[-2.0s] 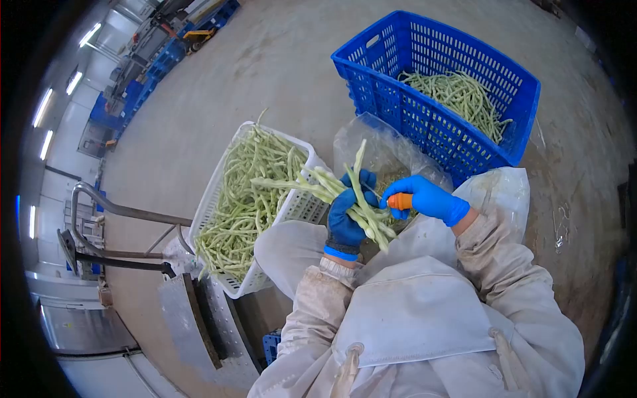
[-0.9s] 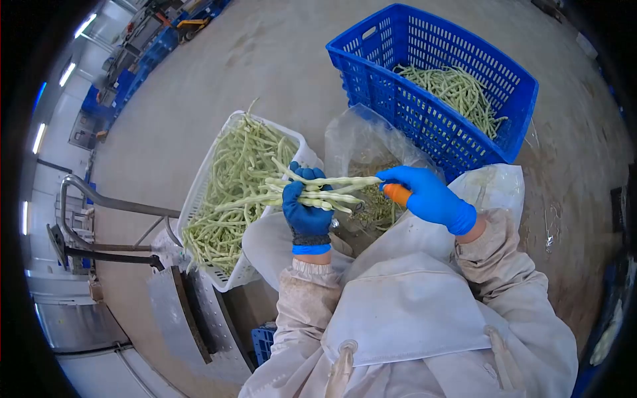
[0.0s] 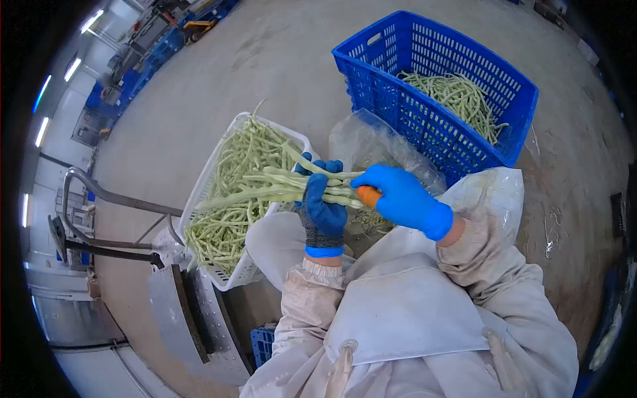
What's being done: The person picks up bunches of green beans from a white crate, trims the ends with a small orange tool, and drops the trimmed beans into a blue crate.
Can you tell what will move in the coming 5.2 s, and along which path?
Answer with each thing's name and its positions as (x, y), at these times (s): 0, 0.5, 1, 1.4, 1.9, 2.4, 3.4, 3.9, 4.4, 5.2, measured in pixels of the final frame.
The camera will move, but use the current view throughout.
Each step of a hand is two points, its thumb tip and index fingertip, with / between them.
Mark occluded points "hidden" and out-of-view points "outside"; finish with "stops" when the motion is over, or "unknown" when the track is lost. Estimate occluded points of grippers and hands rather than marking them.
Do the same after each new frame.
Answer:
small orange-handled knife: (367, 195) (362, 192) (401, 193) (393, 193) (395, 186) (387, 198) (369, 202) (381, 194) (371, 200) (427, 180)
bunch of green beans: (304, 186) (305, 188) (311, 187) (315, 188) (328, 190) (301, 187) (293, 190) (321, 192) (291, 183) (304, 181)
left hand: (319, 178)/(307, 159) (334, 180)/(318, 160) (308, 179)/(303, 158) (305, 180)/(311, 167) (327, 181)/(331, 170) (300, 176)/(301, 164) (309, 174)/(289, 158) (345, 182)/(324, 164) (302, 167)/(287, 153) (292, 174)/(291, 151)
right hand: (366, 194)/(357, 187) (360, 190)/(353, 184) (395, 188)/(386, 170) (385, 189)/(372, 179) (387, 183)/(382, 179) (381, 193)/(372, 182) (365, 197)/(357, 188) (380, 194)/(376, 189) (364, 200)/(358, 186) (423, 181)/(420, 175)

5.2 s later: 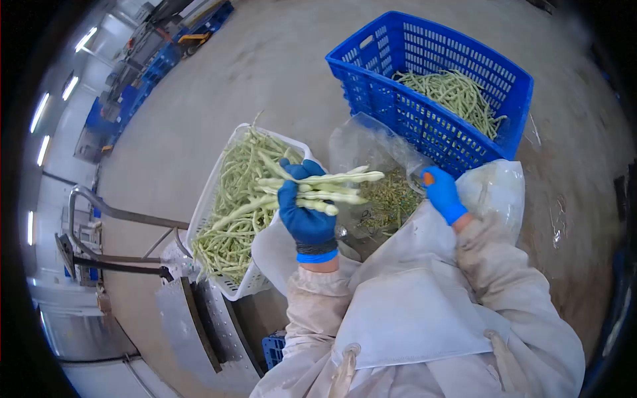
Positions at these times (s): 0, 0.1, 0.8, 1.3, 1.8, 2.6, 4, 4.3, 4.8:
small orange-handled knife: (427, 179) (429, 188) (379, 170) (374, 211) (380, 210) (420, 202) (399, 188) (388, 201) (395, 207)
bunch of green beans: (304, 189) (297, 192) (323, 181) (321, 184) (323, 190) (407, 44) hidden hidden hidden
single curved green bean: hidden hidden hidden hidden hidden (401, 216) (368, 184) (355, 173) (351, 188)
left hand: (291, 183)/(289, 160) (277, 187)/(278, 159) (317, 181)/(315, 155) (321, 181)/(311, 151) (325, 178)/(324, 162) (392, 59)/(397, 54) (365, 180)/(372, 177) (330, 171)/(341, 157) (360, 187)/(368, 184)
right hand: (424, 181)/(421, 175) (425, 181)/(422, 171) (372, 170)/(359, 165) (365, 205)/(356, 195) (373, 208)/(371, 201) (419, 201)/(417, 200) (398, 192)/(389, 189) (381, 198)/(373, 188) (388, 205)/(381, 191)

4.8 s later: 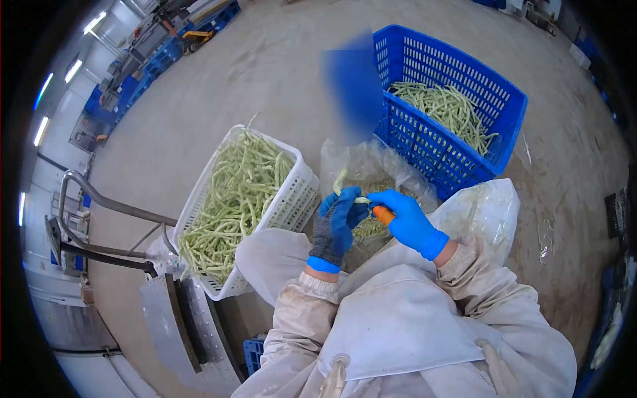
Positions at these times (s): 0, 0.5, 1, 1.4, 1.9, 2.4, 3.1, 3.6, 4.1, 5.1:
small orange-handled knife: (382, 214) (395, 204) (404, 197) (403, 223) (410, 222) (406, 221) (403, 221) (402, 221) (393, 218) (366, 152)
single curved green bean: (340, 193) (365, 217) hidden hidden hidden hidden hidden hidden hidden hidden
bunch of green beans: hidden hidden hidden hidden hidden hidden hidden hidden (179, 231) (217, 155)
left hand: (349, 193)/(357, 191) (360, 212)/(365, 216) (423, 116)/(424, 104) (279, 171)/(275, 161) (204, 253)/(181, 256) (206, 240)/(181, 243) (210, 249)/(192, 241) (216, 234)/(198, 232) (189, 242)/(178, 232) (224, 165)/(229, 142)
right hand: (376, 212)/(370, 198) (379, 232)/(382, 231) (404, 193)/(401, 190) (399, 220)/(386, 211) (407, 224)/(405, 219) (405, 222)/(401, 220) (401, 222)/(398, 221) (400, 221)/(397, 220) (391, 219)/(388, 217) (358, 150)/(352, 139)

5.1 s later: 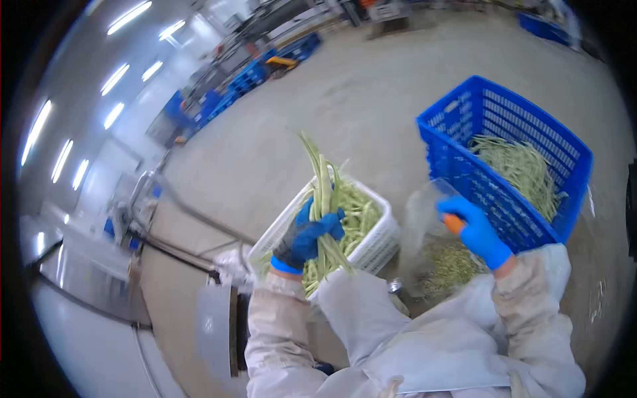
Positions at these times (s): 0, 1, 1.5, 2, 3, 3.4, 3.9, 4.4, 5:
small orange-handled knife: (453, 223) (492, 218) (460, 245) (492, 219) (485, 216) (514, 193) (503, 212) (486, 236) (493, 225)
bunch of green beans: (324, 209) (431, 252) (435, 258) (436, 255) (440, 266) (439, 268) (436, 267) (427, 263) (433, 261)
left hand: (332, 221)/(335, 197) (438, 266)/(443, 241) (446, 266)/(450, 247) (447, 265)/(445, 247) (444, 288)/(442, 255) (443, 289)/(444, 256) (441, 288)/(441, 257) (429, 280)/(428, 246) (431, 279)/(426, 246)
right hand: (447, 221)/(442, 209) (488, 213)/(483, 200) (464, 246)/(456, 238) (495, 209)/(490, 196) (484, 213)/(473, 200) (508, 192)/(504, 184) (492, 217)/(478, 206) (487, 229)/(478, 215) (481, 233)/(476, 221)

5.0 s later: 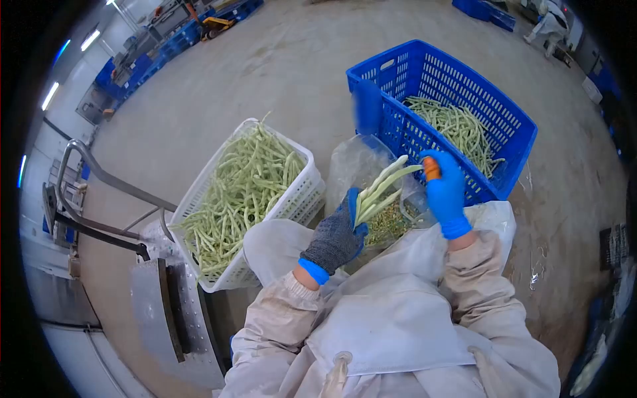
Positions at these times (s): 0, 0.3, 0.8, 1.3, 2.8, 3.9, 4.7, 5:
small orange-handled knife: (431, 169) (392, 199) (380, 194) (406, 178) (404, 225) (385, 217) (387, 218) (375, 218)
bunch of green beans: (364, 207) (370, 211) (370, 211) (370, 214) (323, 196) (305, 193) stops
left hand: (363, 227)/(355, 191) (361, 229)/(360, 193) (363, 224)/(361, 192) (356, 228)/(360, 198) (327, 183)/(328, 177) (319, 184)/(305, 173) (311, 178)/(310, 177) (313, 178)/(311, 178)
right hand: (417, 178)/(412, 164) (395, 194)/(381, 185) (384, 198)/(380, 192) (407, 176)/(390, 161) (398, 220)/(389, 204) (381, 217)/(377, 206) (385, 212)/(376, 195) (370, 213)/(361, 204)

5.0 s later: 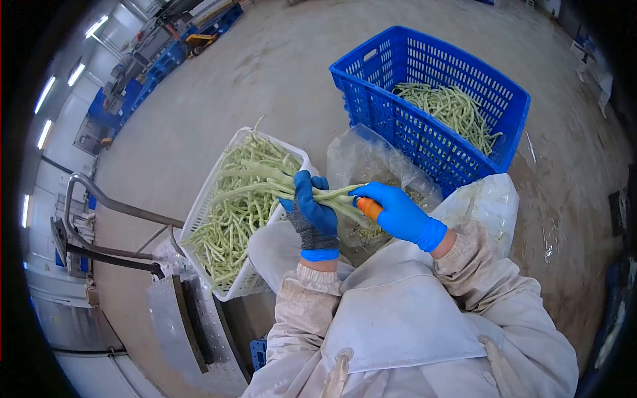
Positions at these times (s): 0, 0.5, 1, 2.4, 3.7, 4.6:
small orange-handled knife: (368, 207) (376, 194) (391, 201) (382, 194) (353, 187) (371, 198)
bunch of green beans: (296, 189) (311, 183) (287, 178) (293, 178) (310, 180) (322, 189)
left hand: (302, 176)/(301, 176) (338, 181)/(322, 178) (296, 164)/(293, 169) (297, 165)/(298, 167) (318, 177)/(311, 151) (321, 190)/(318, 156)
right hand: (362, 203)/(353, 195) (375, 193)/(373, 194) (388, 199)/(383, 184) (373, 191)/(365, 187) (347, 184)/(347, 177) (371, 191)/(361, 184)

